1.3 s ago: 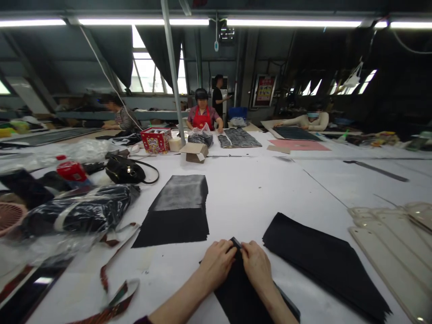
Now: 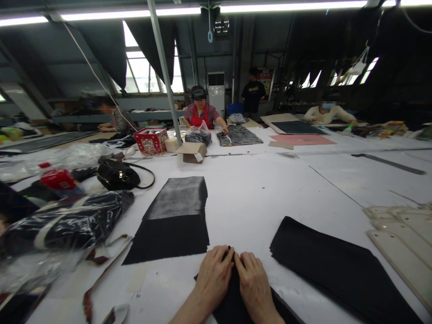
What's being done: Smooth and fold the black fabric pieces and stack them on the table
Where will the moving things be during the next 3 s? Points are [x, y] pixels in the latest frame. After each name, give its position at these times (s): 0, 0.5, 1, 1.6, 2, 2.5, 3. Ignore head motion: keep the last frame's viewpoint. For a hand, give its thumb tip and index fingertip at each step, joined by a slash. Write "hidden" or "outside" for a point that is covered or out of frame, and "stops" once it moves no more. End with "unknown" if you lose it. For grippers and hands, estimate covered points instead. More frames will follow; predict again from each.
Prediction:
black fabric piece: [235, 302] [229, 303] [233, 309] [240, 319] [248, 323] outside outside
left hand: [229, 263]/[236, 250] [223, 258]/[232, 242] [225, 262]/[234, 249] [233, 271]/[242, 258] [238, 281]/[252, 269] [244, 292]/[265, 281] [262, 309]/[281, 299]
right hand: [242, 266]/[233, 256] [238, 263]/[229, 252] [243, 268]/[234, 255] [262, 288]/[249, 275] [277, 305]/[263, 291] [293, 323]/[277, 307] outside/[291, 322]

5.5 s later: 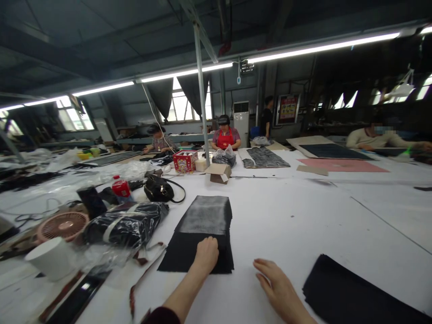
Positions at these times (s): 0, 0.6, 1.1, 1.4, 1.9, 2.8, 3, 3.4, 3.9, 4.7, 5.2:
black fabric piece: [196, 254] [197, 250] [232, 294] outside outside outside outside outside outside outside outside
left hand: [213, 248]/[216, 248] [186, 234]/[188, 236] unknown
right hand: [260, 272]/[253, 264] [229, 252]/[222, 255] [228, 255]/[224, 259] [266, 277]/[269, 294] [268, 297]/[263, 292] [267, 308]/[252, 287] [267, 309]/[252, 287] [266, 308]/[253, 288] [260, 301]/[247, 282] outside/[268, 308] outside

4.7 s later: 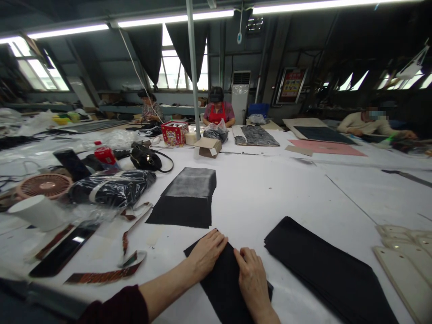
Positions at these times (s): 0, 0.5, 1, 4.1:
black fabric piece: [224, 281] [231, 287] [238, 296] [309, 261]
left hand: [222, 251]/[232, 241] [228, 259]/[243, 252] [234, 270]/[254, 265] [166, 194]/[167, 196]
right hand: [243, 261]/[234, 251] [255, 274]/[245, 265] [266, 287]/[255, 278] [210, 215]/[202, 215]

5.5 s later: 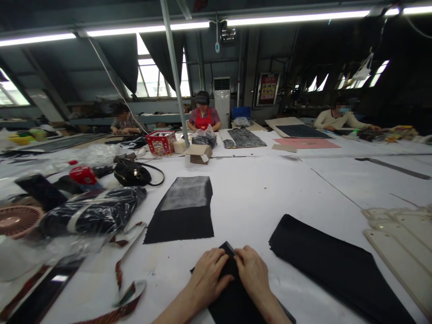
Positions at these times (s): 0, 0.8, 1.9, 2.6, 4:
black fabric piece: [235, 295] [223, 290] [218, 285] [222, 290] [235, 310]
left hand: [231, 277]/[234, 262] [223, 262]/[230, 247] [216, 252]/[224, 243] [219, 261]/[227, 243] [233, 275]/[243, 262]
right hand: [240, 256]/[234, 254] [237, 265]/[227, 254] [231, 258]/[222, 249] [240, 267]/[230, 257] [269, 303]/[256, 291]

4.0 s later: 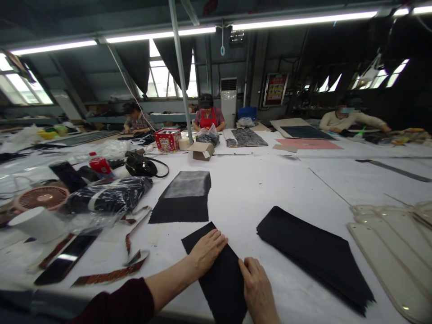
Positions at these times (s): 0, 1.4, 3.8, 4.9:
black fabric piece: [180, 210] [180, 210] [185, 212] [162, 240]
stack of black fabric with grey coated edges: [184, 196] [184, 196] [185, 195] [165, 215]
left hand: [221, 249]/[230, 241] [237, 279]/[252, 272] [170, 191]/[166, 185] [183, 251]/[181, 231]
right hand: [248, 272]/[238, 262] [268, 303]/[254, 283] [223, 190]/[226, 188] [212, 223]/[219, 219]

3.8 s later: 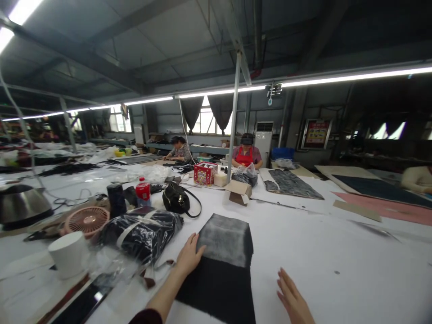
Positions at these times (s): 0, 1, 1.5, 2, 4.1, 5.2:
black fabric piece: [216, 290] outside outside outside outside outside
stack of black fabric with grey coated edges: [221, 262] [204, 307] stops
brown patterned strap: [150, 279] [150, 279] outside [97, 288] stops
left hand: [204, 247]/[199, 236] outside outside outside outside outside
right hand: [286, 279]/[282, 270] outside unknown

